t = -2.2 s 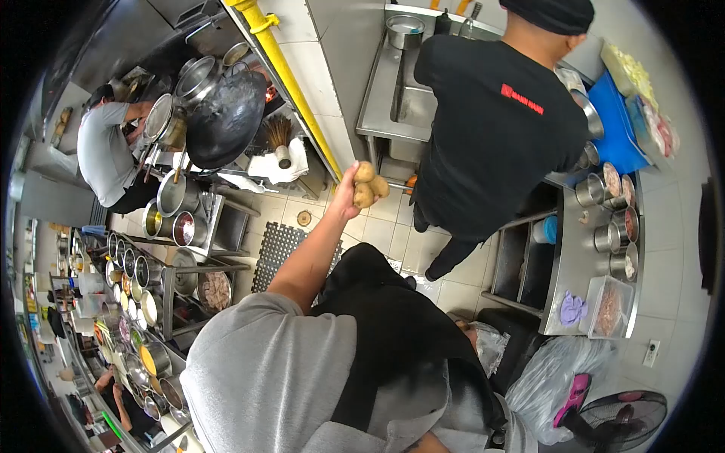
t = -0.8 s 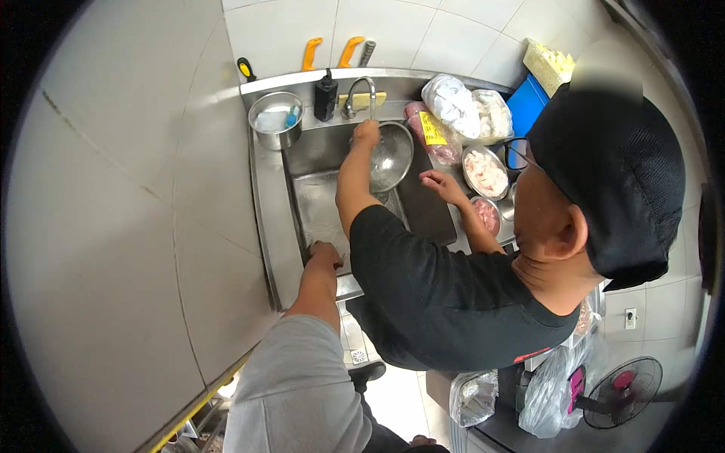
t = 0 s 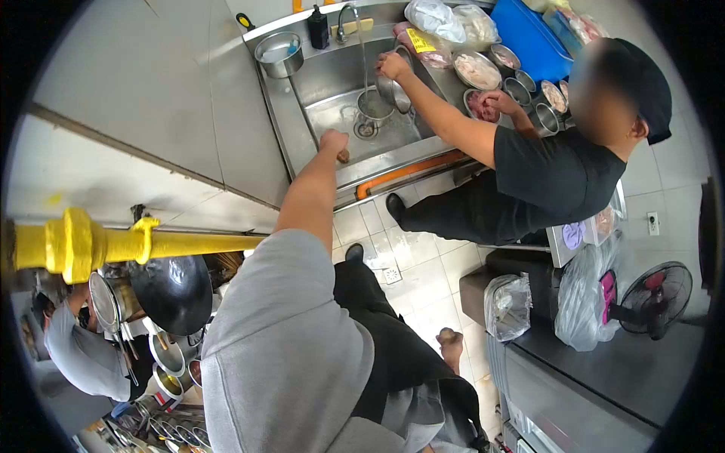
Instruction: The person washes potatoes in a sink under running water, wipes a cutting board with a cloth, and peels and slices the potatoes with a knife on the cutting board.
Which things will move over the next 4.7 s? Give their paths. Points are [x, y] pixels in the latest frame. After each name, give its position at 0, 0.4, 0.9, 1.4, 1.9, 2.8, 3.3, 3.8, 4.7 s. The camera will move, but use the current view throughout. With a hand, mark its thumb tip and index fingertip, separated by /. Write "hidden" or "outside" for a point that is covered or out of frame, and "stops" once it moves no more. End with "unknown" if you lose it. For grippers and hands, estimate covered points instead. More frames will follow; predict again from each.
orange-handled knife: outside outside outside outside outside [443, 362] outside outside outside
potato with trimmed ends: [446, 335] [450, 335] [453, 329] [457, 322] [438, 320] [419, 430] outside outside outside
left hand: [347, 135]/[338, 137] [327, 27]/[316, 32] outside outside outside [462, 377]/[472, 369] outside outside outside
right hand: [436, 338]/[450, 334] [438, 332]/[450, 332] [449, 324]/[458, 332] [454, 312]/[458, 321] [425, 318]/[442, 320] [413, 418]/[418, 427] outside outside outside

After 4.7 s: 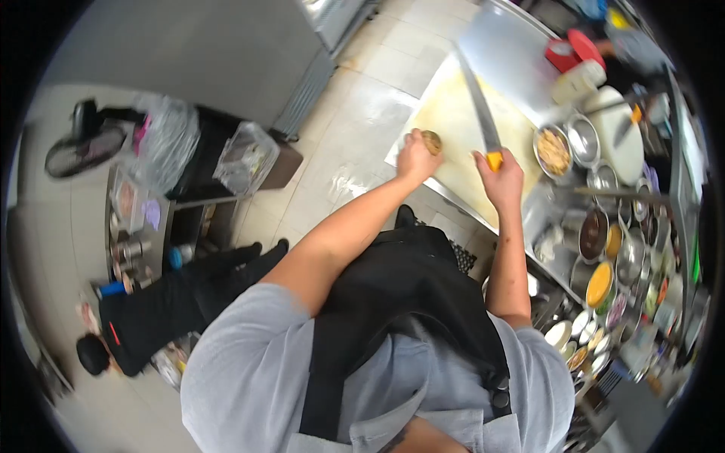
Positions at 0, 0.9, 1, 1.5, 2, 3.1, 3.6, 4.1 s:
orange-handled knife: [483, 116] [212, 172] [206, 174] [199, 173] [187, 171] [177, 173] [177, 178] [203, 163]
potato with trimmed ends: [431, 142] [184, 179] [179, 180] [177, 181] [187, 172] [187, 166] [188, 166] [181, 174]
left hand: [441, 155]/[419, 134] [194, 178]/[196, 172] [189, 178]/[191, 173] [186, 177]/[190, 174] [198, 170]/[202, 168] [187, 172]/[193, 166] [194, 171]/[196, 167] [186, 177]/[191, 172]
right hand: [477, 155]/[493, 158] [220, 173]/[239, 171] [213, 174]/[231, 171] [203, 172]/[222, 170] [192, 169]/[212, 167] [184, 165]/[190, 153] [188, 164]/[191, 154] [206, 153]/[215, 146]

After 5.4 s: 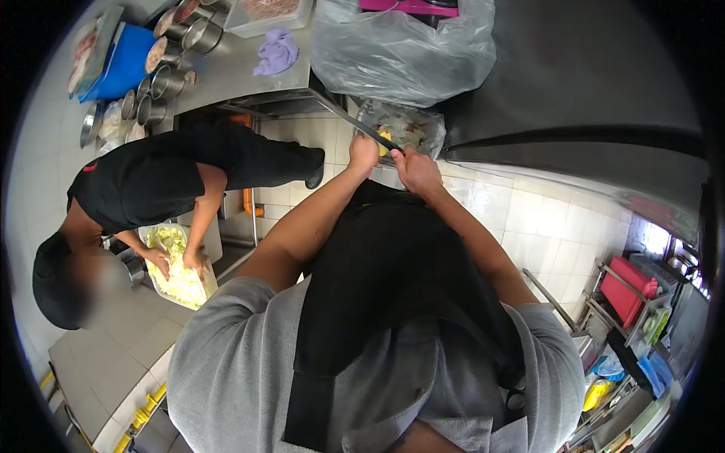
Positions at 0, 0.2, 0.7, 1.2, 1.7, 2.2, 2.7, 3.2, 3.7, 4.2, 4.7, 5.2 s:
orange-handled knife: [365, 129] [366, 130] [393, 130] [385, 133] [361, 133] [368, 135] [395, 120] [390, 123] [389, 129] [413, 143] [432, 163] [236, 101]
potato with trimmed ends: [383, 140] [375, 144] [359, 132] [360, 131] [372, 125] [379, 129] [372, 133] [361, 125] [377, 124] [369, 132] [364, 138] [245, 216]
left hand: [369, 128]/[378, 138] [359, 130]/[369, 138] [344, 116]/[364, 127] [347, 114]/[367, 123] [360, 114]/[381, 123] [368, 116]/[384, 128] [358, 112]/[384, 125] [351, 105]/[367, 117] [369, 107]/[380, 119] [387, 153]/[395, 132] [366, 156]/[367, 151] [237, 205]/[249, 206]
right hand: [396, 151]/[408, 159] [398, 153]/[409, 163] [414, 153]/[416, 164] [406, 155]/[415, 166] [386, 154]/[402, 158] [391, 151]/[405, 152] [415, 145]/[421, 158] [411, 145]/[411, 160] [399, 142]/[413, 148] [416, 156]/[435, 153] [442, 188]/[461, 188] [254, 110]/[264, 97]

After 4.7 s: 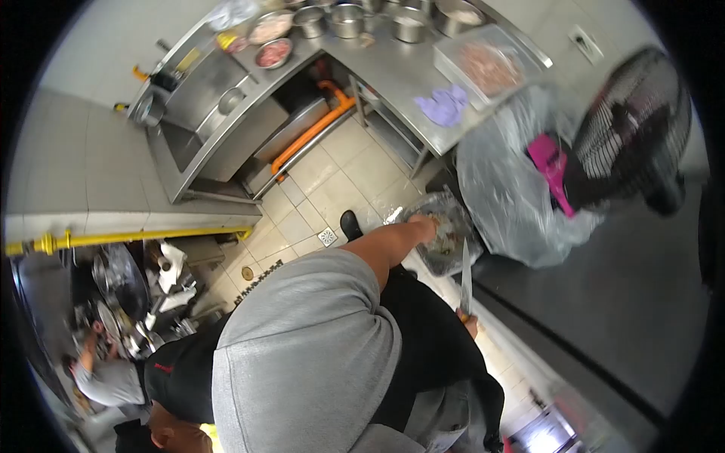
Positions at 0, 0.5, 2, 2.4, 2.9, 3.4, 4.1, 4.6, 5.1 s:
orange-handled knife: [466, 288] [395, 108] hidden hidden hidden hidden hidden hidden hidden
potato with trimmed ends: [433, 224] [305, 188] hidden hidden [194, 119] [166, 177] [171, 186] stops
oblong brown potato: hidden hidden [198, 134] [198, 134] [198, 134] [211, 142] [189, 94] [189, 93] hidden
left hand: [423, 238]/[424, 234] [303, 174]/[307, 182] [179, 87]/[184, 85] [194, 85]/[198, 86] [192, 110]/[190, 112] [162, 159]/[158, 164] [164, 171]/[157, 177] [186, 96]/[181, 104] [191, 88]/[198, 89]
right hand: [458, 310]/[468, 319] [401, 131]/[417, 132] [182, 85]/[182, 90] [194, 86]/[191, 87] [193, 112]/[194, 117] [213, 146]/[213, 143] [192, 98]/[196, 100] [197, 90]/[197, 96] [197, 84]/[197, 92]

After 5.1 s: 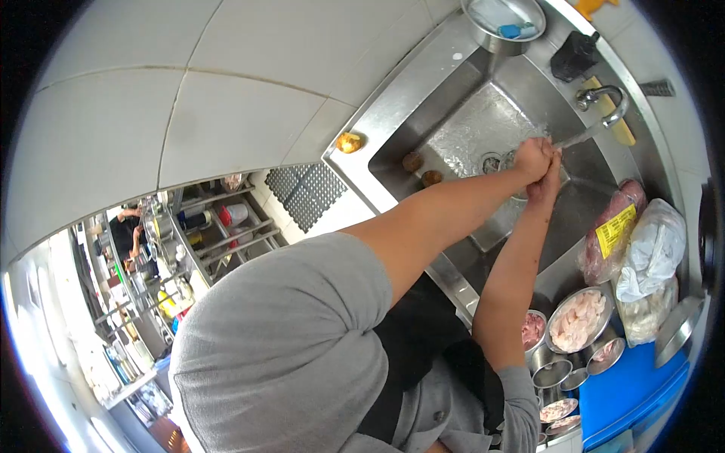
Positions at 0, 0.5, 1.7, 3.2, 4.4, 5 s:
oblong brown potato: hidden hidden [541, 162] [363, 126] stops
round brown potato: [432, 178] hidden [525, 185] hidden [532, 154] [538, 148]
left hand: [547, 143]/[544, 153] [528, 158]/[533, 144] [548, 151]/[554, 155] [341, 139]/[337, 137] [336, 152]/[323, 145] [502, 181]/[504, 158]
right hand: [553, 152]/[541, 143] [535, 142]/[525, 135] [555, 185]/[544, 184] [358, 145]/[367, 111] [538, 144]/[530, 139] [536, 145]/[525, 138]

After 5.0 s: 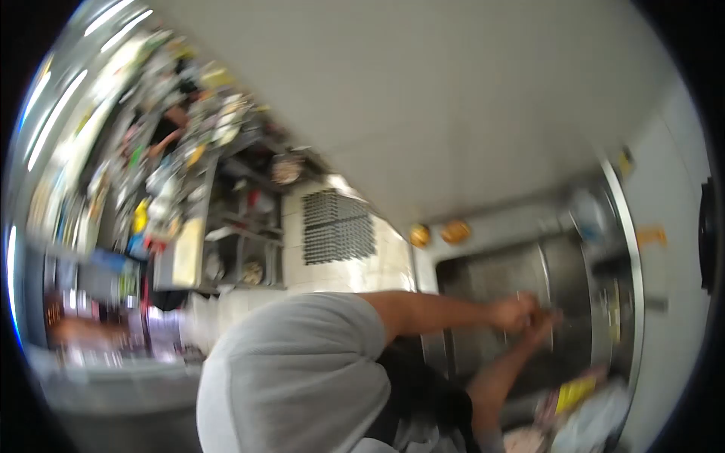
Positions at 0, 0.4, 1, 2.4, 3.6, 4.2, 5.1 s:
round brown potato: [546, 315] [566, 325] hidden hidden [485, 288] [464, 278] [433, 263]
round brown potato: hidden hidden hidden [473, 286] hidden [483, 284] [557, 330]
left hand: [528, 326]/[537, 312] [565, 301]/[556, 304] [565, 305]/[557, 315] [551, 307]/[547, 308] [484, 298]/[483, 284] [436, 271]/[446, 257] [556, 333]/[557, 311]
right hand: [549, 312]/[543, 304] [558, 315]/[550, 315] [559, 319]/[560, 312] [549, 307]/[547, 314] [466, 284]/[471, 275] [475, 286]/[481, 283] [552, 323]/[551, 320]

